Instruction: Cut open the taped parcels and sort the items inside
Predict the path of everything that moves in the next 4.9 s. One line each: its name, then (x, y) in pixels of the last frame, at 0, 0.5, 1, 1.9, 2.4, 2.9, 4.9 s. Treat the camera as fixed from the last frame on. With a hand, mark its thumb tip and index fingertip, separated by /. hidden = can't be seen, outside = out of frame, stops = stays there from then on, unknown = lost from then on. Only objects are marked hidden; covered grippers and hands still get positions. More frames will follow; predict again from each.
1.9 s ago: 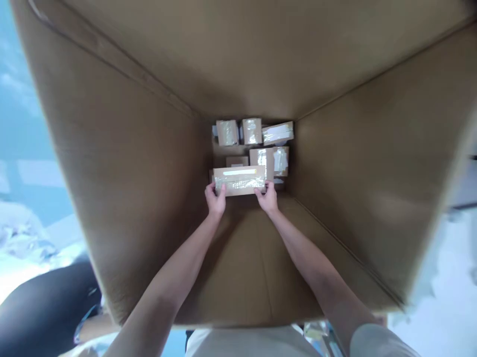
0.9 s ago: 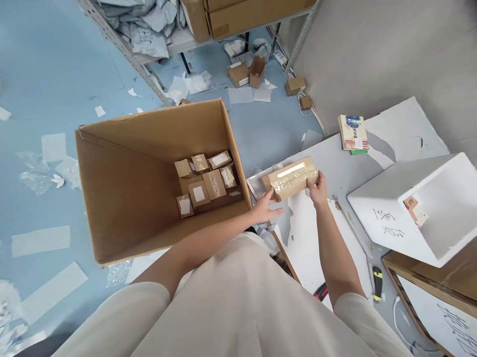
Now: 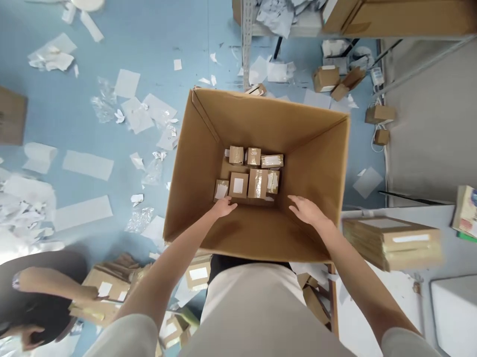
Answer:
taped cardboard parcel with wide label: (253, 157) (253, 157) (253, 157) (252, 156) (260, 172) (254, 186) (387, 286)
left hand: (237, 204)/(233, 198) (243, 178)/(239, 176) (236, 170)/(230, 161) (250, 160)/(246, 159) (255, 186)/(247, 180) (249, 189)/(246, 190) (330, 272)/(318, 254)
right hand: (292, 205)/(288, 196) (259, 179)/(259, 176) (246, 171)/(245, 162) unknown

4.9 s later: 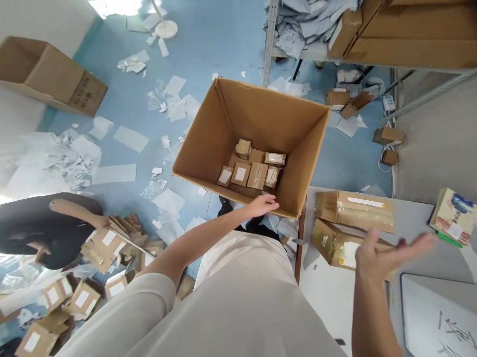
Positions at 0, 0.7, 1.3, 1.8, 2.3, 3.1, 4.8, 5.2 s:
slim taped cardboard parcel with white labels: (243, 148) (243, 148) (243, 148) (242, 153) (240, 154) (246, 155) (346, 331) (341, 323)
left hand: (280, 209)/(277, 201) (226, 162)/(223, 161) (247, 164)/(245, 156) (241, 175)/(243, 168) unknown
right hand: (367, 236)/(427, 237) (263, 185)/(265, 185) (253, 182)/(254, 182) (251, 169)/(253, 164) (236, 166)/(237, 159) (255, 160)/(262, 161) unknown

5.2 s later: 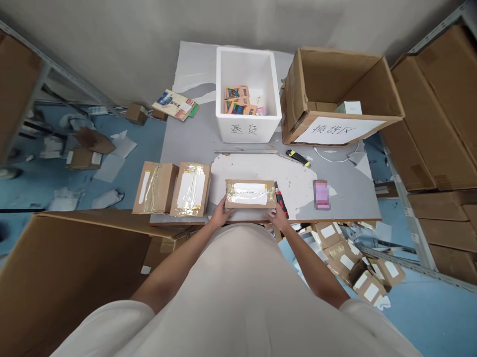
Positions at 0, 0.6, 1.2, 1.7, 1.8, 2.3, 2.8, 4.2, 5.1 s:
left hand: (237, 210)/(228, 193) (234, 197)/(232, 192) (235, 210)/(232, 201) (231, 192)/(229, 199) (232, 191)/(229, 199) (228, 207)/(229, 196) (229, 194)/(231, 198) (238, 195)/(231, 191) (245, 206)/(245, 195)
right hand: (263, 213)/(267, 200) (272, 197)/(269, 198) (268, 212)/(270, 200) (272, 192)/(271, 197) (271, 191)/(271, 195) (270, 209)/(271, 195) (271, 195)/(271, 201) (277, 188)/(272, 190) (313, 201)/(320, 198)

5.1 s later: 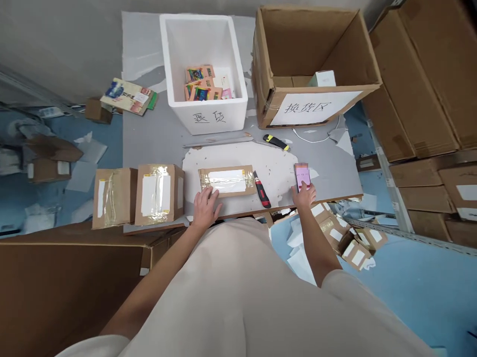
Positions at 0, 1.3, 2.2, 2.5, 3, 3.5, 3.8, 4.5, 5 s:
red and black utility knife: (262, 190) (251, 165) (227, 181) (227, 183) (263, 179) (280, 182) (269, 181) stops
left hand: (220, 203)/(218, 192) (222, 206)/(222, 188) (221, 210)/(223, 188) (221, 208)/(224, 189) (220, 205)/(224, 189) (225, 202)/(223, 186) (232, 198)/(221, 167) stops
right hand: (294, 187)/(301, 182) (258, 180)/(255, 161) (231, 184)/(214, 181) (232, 185)/(215, 181) (273, 182)/(252, 180) (286, 190)/(282, 175) (271, 190)/(268, 175) (270, 191)/(267, 177) (271, 191)/(263, 178)

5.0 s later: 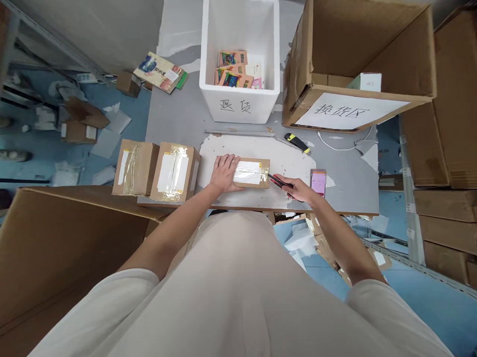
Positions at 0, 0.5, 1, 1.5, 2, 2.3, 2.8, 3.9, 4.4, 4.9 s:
red and black utility knife: (281, 182) (286, 199) (264, 175) (271, 183) (272, 196) (279, 168) (285, 190) (276, 185) (280, 201) (274, 187)
left hand: (244, 190)/(239, 158) (244, 190)/(240, 159) (239, 178)/(228, 163) (235, 184)/(231, 168) (235, 161)/(232, 147) (230, 182)/(219, 179) (244, 191)/(239, 160) (245, 189)/(238, 159) (246, 190)/(238, 158) (228, 193)/(221, 177)
right hand: (286, 193)/(279, 178) (286, 206)/(284, 191) (261, 175)/(264, 172) (268, 184)/(268, 182) (272, 193)/(271, 191) (277, 166)/(278, 165) (283, 192)/(284, 176) (282, 195)/(277, 179) (284, 213)/(283, 194) (262, 190)/(272, 188)

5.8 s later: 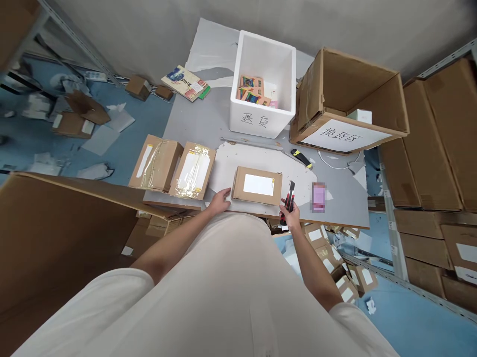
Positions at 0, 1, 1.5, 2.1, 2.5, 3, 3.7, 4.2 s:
red and black utility knife: (288, 202) (290, 177) (296, 185) (305, 196) (308, 201) (296, 204) (291, 213) (296, 198)
left hand: (230, 200)/(231, 188) (254, 199)/(257, 195) (252, 197)/(257, 195) (251, 196)/(257, 194) (259, 203)/(260, 192) (264, 202)/(266, 173) (265, 199)/(265, 170) (254, 181)/(245, 163)
right hand: (279, 204)/(283, 200) (287, 183)/(289, 182) (267, 190)/(252, 182) (314, 204)/(291, 193) (311, 210)/(309, 197) (298, 209)/(295, 196) (295, 218)/(289, 206) (289, 200)/(291, 199)

